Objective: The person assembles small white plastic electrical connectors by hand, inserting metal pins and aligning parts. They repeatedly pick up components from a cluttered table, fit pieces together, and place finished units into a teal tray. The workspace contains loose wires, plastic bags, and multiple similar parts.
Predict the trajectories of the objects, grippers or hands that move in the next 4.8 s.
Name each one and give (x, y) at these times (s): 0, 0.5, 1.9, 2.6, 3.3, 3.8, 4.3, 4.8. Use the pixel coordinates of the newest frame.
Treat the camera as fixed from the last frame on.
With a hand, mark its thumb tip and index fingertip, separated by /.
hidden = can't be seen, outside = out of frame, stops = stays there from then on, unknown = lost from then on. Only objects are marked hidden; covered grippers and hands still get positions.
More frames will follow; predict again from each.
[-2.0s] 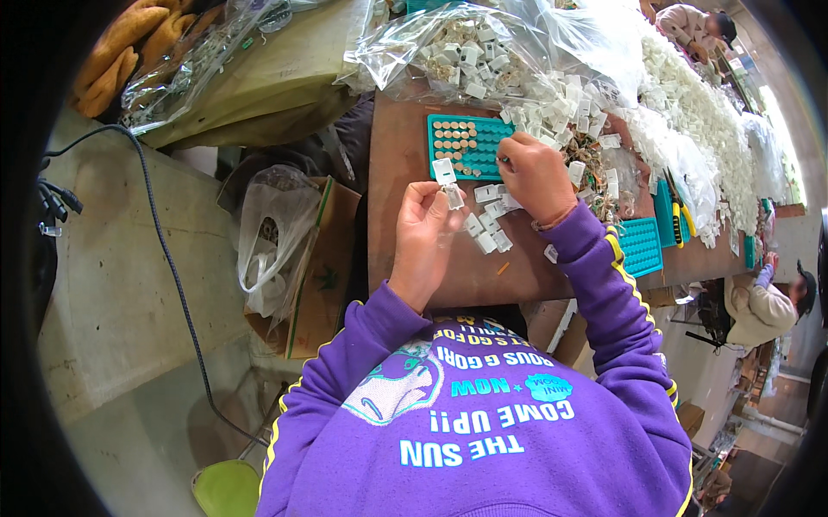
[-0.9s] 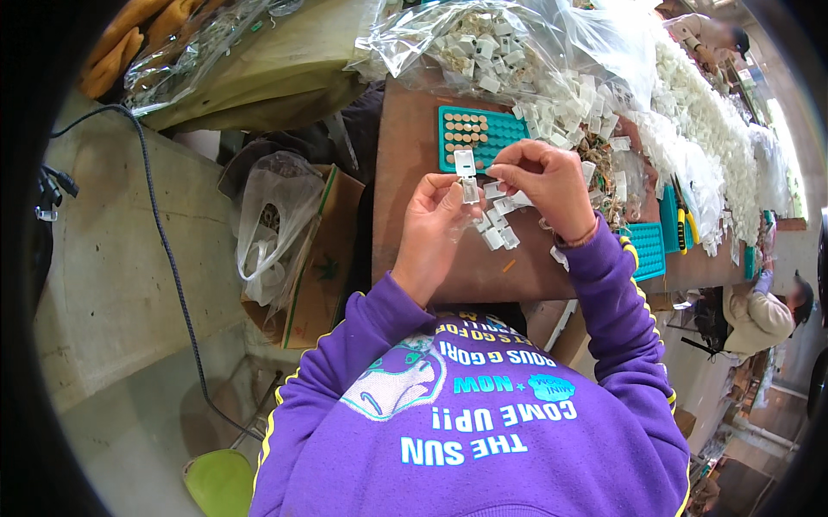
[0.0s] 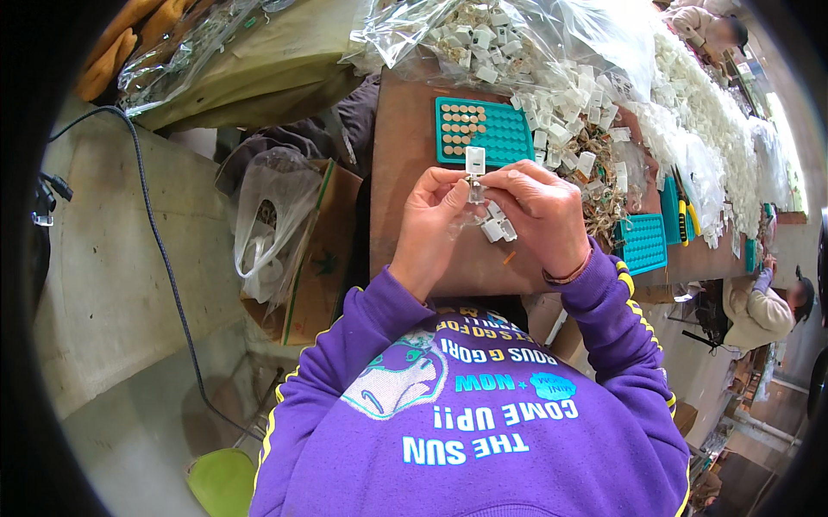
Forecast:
white hinged plastic battery case: (475, 173) (473, 172) (463, 170) (493, 205) (504, 223) (506, 227) (445, 191) (447, 194)
left hand: (461, 181)/(465, 178) (456, 179)/(462, 177) (449, 179)/(455, 176) (471, 193)/(498, 184) (489, 223)/(501, 210) (493, 224)/(507, 219) (425, 191)/(433, 171) (428, 198)/(436, 178)
right hand: (492, 192)/(489, 181) (487, 198)/(474, 181) (475, 193)/(474, 180) (496, 208)/(498, 184) (506, 236)/(508, 211) (509, 237)/(510, 219) (497, 198)/(495, 185) (512, 207)/(510, 201)

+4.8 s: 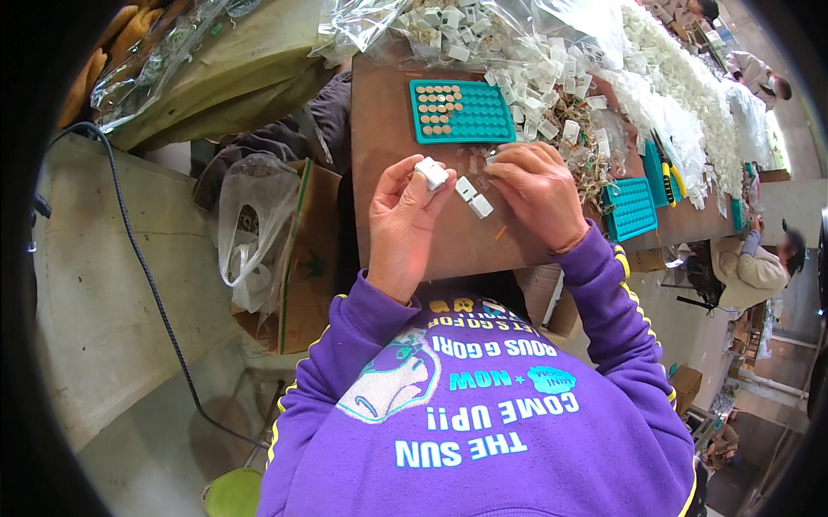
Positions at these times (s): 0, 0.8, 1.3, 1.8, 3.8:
white hinged plastic battery case: (431, 173) (423, 170) (422, 170) (460, 173) (475, 192)
left hand: (412, 180)/(418, 158) (402, 173)/(413, 153) (402, 170)/(414, 153) (439, 167)/(452, 153) (461, 183)/(473, 174)
right hand: (498, 182)/(495, 176) (474, 177)/(473, 175) (478, 170)/(478, 167) (493, 185)/(498, 179) (492, 189)/(496, 187)

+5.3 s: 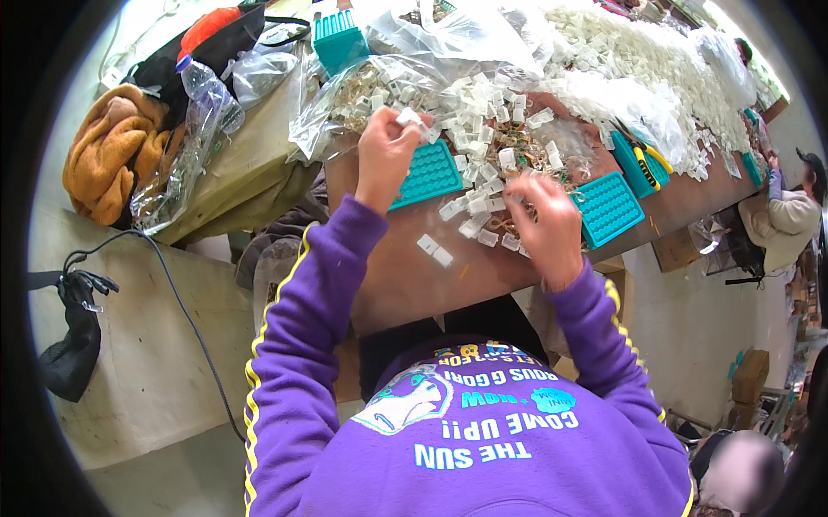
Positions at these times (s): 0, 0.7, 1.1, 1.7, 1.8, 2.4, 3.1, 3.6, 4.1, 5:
white hinged plastic battery case: (413, 121) (424, 236) (392, 244) (386, 246) (383, 244) (394, 246) (413, 242) (436, 261) (414, 246) (403, 227)
coiled LED wire with small circuit board: hidden (474, 166) (446, 213) (435, 234) (431, 236) (444, 234) (451, 261) (440, 321) (441, 295) (425, 267)
left hand: (414, 128)/(413, 125) (448, 232)/(442, 212) (427, 232)/(418, 214) (415, 234)/(420, 226) (414, 235)/(419, 226) (434, 240)/(432, 234) (418, 253)/(419, 234) (437, 279)/(425, 264) (422, 260)/(410, 258) (392, 231)/(402, 228)
right hand: (511, 199)/(512, 191) (490, 154)/(487, 148) (469, 207)/(463, 200) (446, 238)/(443, 231) (446, 242)/(443, 232) (473, 245)/(458, 228) (440, 238)/(433, 244) (439, 274)/(442, 268) (433, 270)/(432, 267) (430, 242)/(430, 232)

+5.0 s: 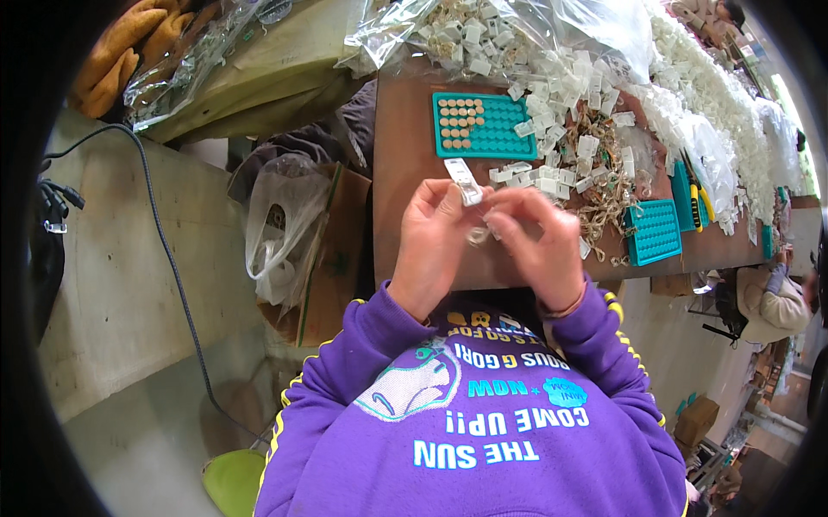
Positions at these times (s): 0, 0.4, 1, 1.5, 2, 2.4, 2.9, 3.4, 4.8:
white hinged plastic battery case: (464, 182) (451, 165) (456, 163) (457, 161) (463, 163) (465, 167) (465, 169) (463, 166) (457, 166)
coiled LED wire with small circuit board: (477, 234) (460, 227) (464, 228) (467, 222) (466, 230) (464, 235) (472, 236) (466, 231) (466, 225)
left hand: (451, 183)/(461, 183) (439, 171)/(445, 167) (448, 171)/(449, 166) (445, 170)/(450, 163) (452, 171)/(456, 168) (452, 171)/(459, 169) (450, 171)/(460, 171) (448, 170)/(458, 165) (444, 170)/(453, 168)
right hand: (495, 210)/(498, 199) (485, 99)/(483, 94) (487, 106)/(485, 99) (489, 148)/(488, 139) (479, 182)/(476, 176) (480, 176)/(472, 165) (484, 179)/(469, 164) (492, 120)/(491, 111) (469, 185)/(464, 167)

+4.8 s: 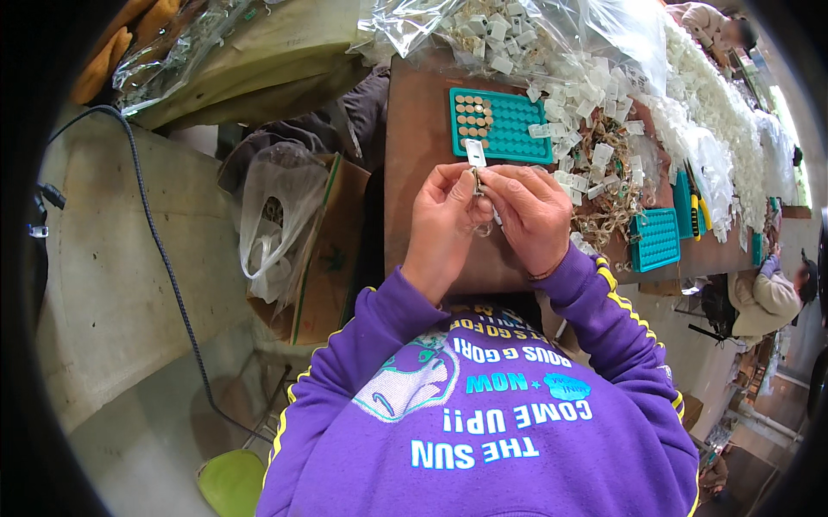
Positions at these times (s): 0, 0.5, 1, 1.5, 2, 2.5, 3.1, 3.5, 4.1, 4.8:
white hinged plastic battery case: (476, 167) (505, 203) (504, 219) (507, 224) (514, 223) (483, 195) (483, 205) (480, 203) (476, 202) (491, 207)
coiled LED wire with small circuit board: (481, 227) (497, 256) (492, 275) (509, 275) (524, 268) (487, 240) (486, 248) (480, 247) (487, 236) hidden
left hand: (462, 170)/(469, 168) (492, 193)/(504, 186) (485, 198)/(512, 196) (486, 204)/(507, 204) (504, 221)/(507, 210) (466, 194)/(476, 184) (462, 204)/(470, 189) (464, 204)/(473, 194) (454, 197)/(467, 184) (470, 200)/(486, 188)
right hand: (488, 188)/(485, 169) (517, 194)/(524, 181) (515, 232)/(511, 206) (512, 236)/(508, 209) (516, 235)/(519, 214) (547, 207)/(552, 186) (526, 200)/(528, 196) (532, 198)/(532, 195) (531, 201)/(527, 186) (515, 206)/(514, 191)

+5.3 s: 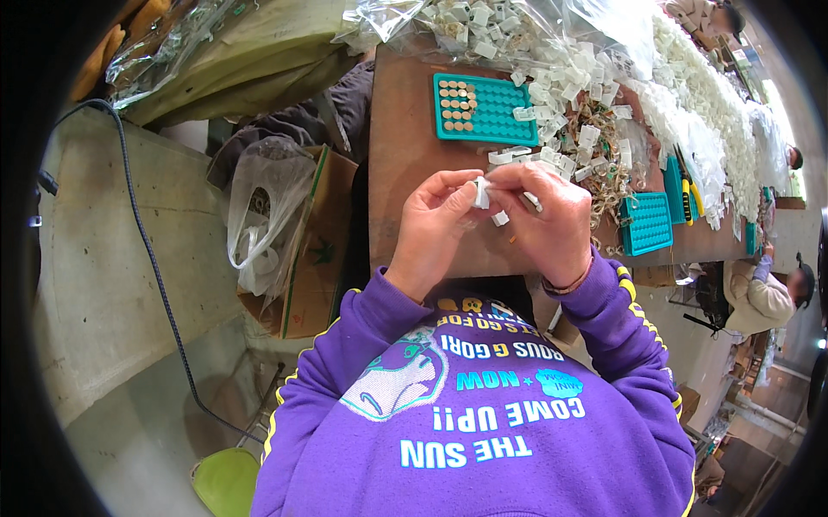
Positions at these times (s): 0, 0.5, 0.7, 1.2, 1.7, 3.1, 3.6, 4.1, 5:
white hinged plastic battery case: hidden hidden hidden hidden hidden (454, 176) (458, 200) (454, 181) (446, 185)
coiled LED wire with small circuit board: hidden hidden hidden hidden hidden hidden (594, 192) (533, 174) (524, 217)
left hand: (464, 183)/(477, 173) (458, 181)/(473, 169) (457, 179)/(472, 170) (450, 182)/(464, 172) (477, 202)/(481, 190) (467, 193)/(478, 164) (479, 205)/(485, 199) (483, 170)/(495, 157) (488, 178)/(500, 174)
right hand: (497, 190)/(500, 182) (492, 187)/(495, 183) (490, 190)/(497, 185) (485, 190)/(491, 185) (503, 196)/(514, 189) (551, 201)/(560, 197) (582, 178)/(584, 169) (564, 177)/(556, 168) (545, 196)/(542, 184)

